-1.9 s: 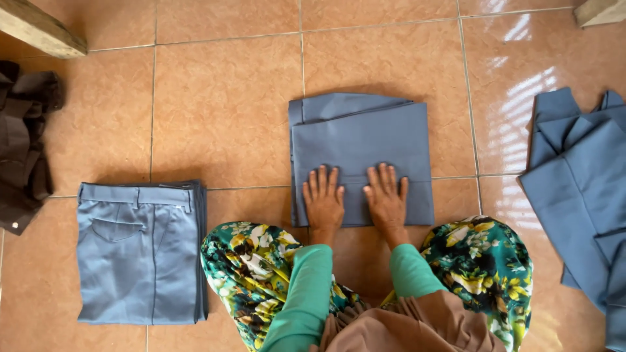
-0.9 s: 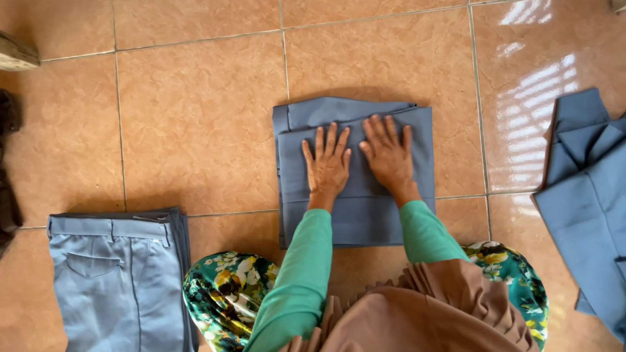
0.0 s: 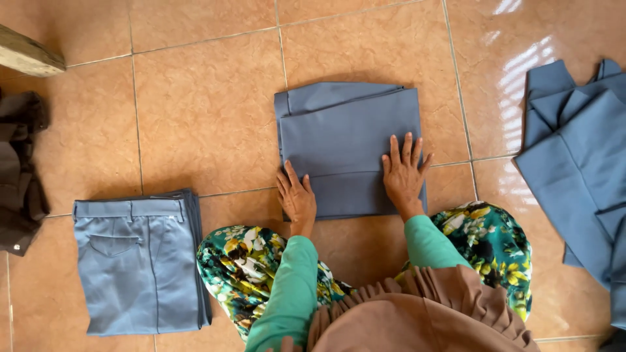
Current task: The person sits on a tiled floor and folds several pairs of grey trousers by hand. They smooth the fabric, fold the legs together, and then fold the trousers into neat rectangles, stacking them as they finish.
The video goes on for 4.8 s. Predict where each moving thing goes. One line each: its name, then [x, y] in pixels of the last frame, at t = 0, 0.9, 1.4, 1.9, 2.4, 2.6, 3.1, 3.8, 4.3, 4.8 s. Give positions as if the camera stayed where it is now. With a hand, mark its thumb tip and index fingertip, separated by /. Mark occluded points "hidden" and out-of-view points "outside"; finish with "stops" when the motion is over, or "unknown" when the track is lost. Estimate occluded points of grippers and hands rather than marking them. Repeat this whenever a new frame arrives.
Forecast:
grey-blue trousers: [350, 152] [312, 173] [320, 157] [336, 149] [348, 150] [348, 150] [347, 152] [344, 159] stops
left hand: [305, 177]/[286, 162] [279, 213]/[286, 202] [364, 187]/[369, 196] [312, 182]/[313, 177] [287, 201]/[275, 195] [291, 200]/[280, 197] [286, 200]/[284, 199] [296, 210]/[282, 199] [287, 213]/[276, 192] [334, 184]/[325, 165]
right hand: [385, 157]/[393, 136] [371, 223]/[358, 193] [368, 196]/[368, 189] [390, 181]/[389, 176] [396, 189]/[413, 174] [400, 190]/[414, 178] [405, 185]/[411, 180] [407, 197]/[421, 178] [417, 187]/[428, 176] [369, 180]/[379, 159]

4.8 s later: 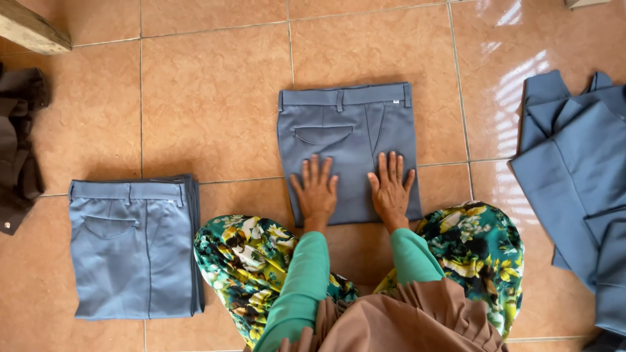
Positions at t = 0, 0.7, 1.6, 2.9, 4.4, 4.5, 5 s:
grey-blue trousers: [348, 154] [348, 154] [353, 154] [133, 254] stops
left hand: [335, 177]/[328, 158] [305, 148]/[296, 130] [314, 158]/[303, 163] [88, 261]/[78, 263] [158, 211]/[136, 205] [164, 204]/[141, 197] [240, 186]/[223, 175]
right hand: [371, 174]/[382, 154] [360, 145]/[369, 125] [390, 142]/[405, 139] [167, 255]/[189, 224] [157, 207]/[146, 187] [167, 198]/[155, 178] [246, 183]/[245, 162]

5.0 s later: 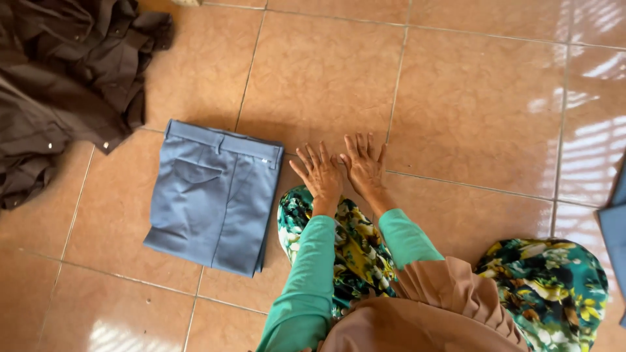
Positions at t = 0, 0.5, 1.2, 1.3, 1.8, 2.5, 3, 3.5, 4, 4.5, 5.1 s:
left hand: [334, 156]/[320, 142] [411, 165]/[399, 150] [600, 225]/[599, 202] outside outside outside/[623, 274] outside outside [598, 203]/[594, 192] [565, 233]/[540, 229] [497, 145]/[488, 146]
right hand: [340, 155]/[346, 135] [425, 170]/[438, 153] [611, 225]/outside outside outside outside [620, 308]/outside outside [616, 314]/outside outside [581, 167]/[599, 152]

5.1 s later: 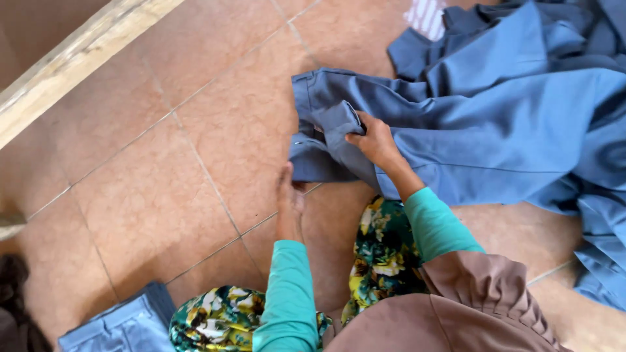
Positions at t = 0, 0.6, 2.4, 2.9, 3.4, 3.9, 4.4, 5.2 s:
grey-blue trousers: [465, 137] [449, 131] [308, 164] [293, 166] [294, 162] [293, 152] [290, 155] [247, 192]
left hand: [290, 161]/[289, 164] [299, 172]/[300, 173] [244, 237]/[239, 236] [253, 231]/[262, 236] [215, 207]/[229, 200] [231, 208]/[240, 205] [217, 209]/[222, 220] [255, 211]/[276, 217]
right hand: [345, 137]/[350, 114] [315, 181]/[299, 167] [309, 219]/[295, 214] [320, 209]/[307, 198] [353, 159]/[348, 152] [345, 148]/[336, 143] [343, 189]/[340, 173] [288, 231]/[288, 226]

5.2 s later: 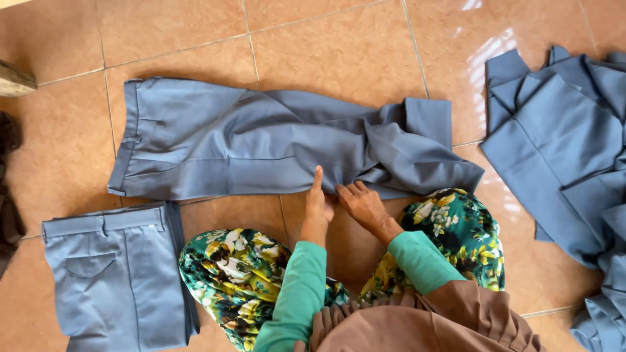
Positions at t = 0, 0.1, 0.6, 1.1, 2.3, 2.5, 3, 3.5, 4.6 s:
grey-blue trousers: [293, 145] [295, 145] [255, 148] [268, 153] [271, 153] [269, 153] [266, 152] [248, 149] [261, 150]
left hand: [318, 162]/[323, 177] [311, 161]/[313, 174] [241, 175]/[244, 189] [245, 176]/[247, 191] [273, 185]/[276, 192] [272, 184]/[277, 191] [281, 189]/[291, 186] [278, 192]/[289, 183] [276, 185]/[291, 186]
right hand: [340, 193]/[340, 189] [341, 195]/[339, 189] [382, 182]/[373, 167] [443, 139]/[450, 134] [445, 125]/[450, 122] [437, 162]/[445, 163] [405, 156]/[419, 147] [290, 110]/[292, 99] [351, 139]/[358, 130]

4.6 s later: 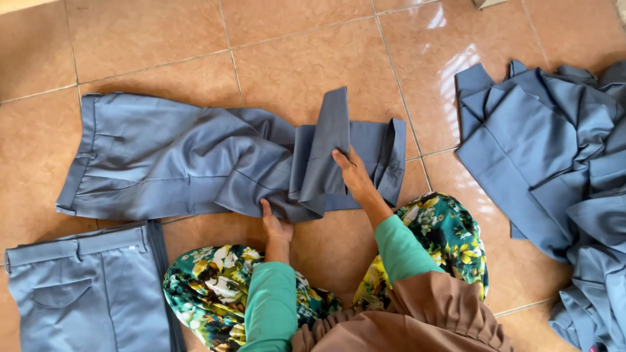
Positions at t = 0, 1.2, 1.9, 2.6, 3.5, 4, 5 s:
grey-blue trousers: [245, 161] [252, 157] [243, 161] [249, 160] [295, 168] [305, 163] [316, 165]
left hand: [261, 196]/[275, 197] [244, 183]/[262, 176] [229, 184]/[228, 198] [241, 184]/[237, 192] [313, 145]/[304, 131] [282, 118]/[294, 102] [356, 218]/[357, 217]
right hand: [334, 148]/[341, 139] [405, 145]/[410, 137] [391, 181]/[395, 182] [392, 175]/[403, 172] [486, 162]/[490, 153] [492, 167]/[496, 160] [509, 153]/[512, 144]

